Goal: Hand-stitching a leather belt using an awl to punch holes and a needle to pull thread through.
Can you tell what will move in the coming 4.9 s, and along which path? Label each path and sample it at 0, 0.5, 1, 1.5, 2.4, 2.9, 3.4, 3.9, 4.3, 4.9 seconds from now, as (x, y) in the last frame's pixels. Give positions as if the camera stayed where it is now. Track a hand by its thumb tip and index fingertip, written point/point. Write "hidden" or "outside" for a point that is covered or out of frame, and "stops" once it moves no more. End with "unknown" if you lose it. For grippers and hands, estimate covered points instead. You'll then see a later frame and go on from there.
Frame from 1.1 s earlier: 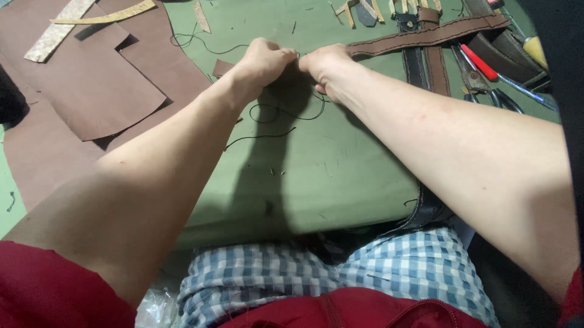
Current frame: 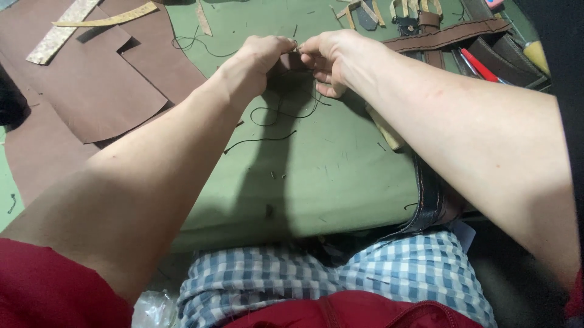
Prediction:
brown stitched leather belt: (401, 44) (410, 43) (413, 43) (417, 43) (417, 43) (417, 41) (410, 42) (396, 44) (389, 46) (387, 45)
left hand: (293, 44)/(294, 54) (296, 37)/(297, 45) (294, 38)/(298, 44) (290, 40)/(303, 46) (285, 64)/(302, 60) (298, 52)/(310, 52) (290, 43)/(294, 39) (299, 41)/(286, 48) (298, 48)/(289, 50) (308, 53)/(281, 36)
right hand: (300, 50)/(301, 50) (299, 45)/(300, 47) (302, 49)/(305, 48) (306, 51)/(310, 48) (309, 51)/(311, 51) (310, 56)/(313, 50) (304, 49)/(304, 49) (305, 47)/(303, 50) (303, 47)/(302, 50) (296, 52)/(296, 54)

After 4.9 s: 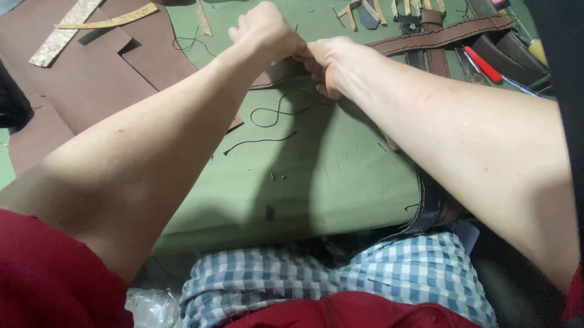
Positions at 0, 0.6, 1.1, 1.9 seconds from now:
brown stitched leather belt: (389, 46) (392, 46) (388, 46) (376, 51)
left hand: (308, 54)/(281, 37) (285, 59)/(277, 63) (291, 58)/(283, 62) (287, 60)/(278, 60)

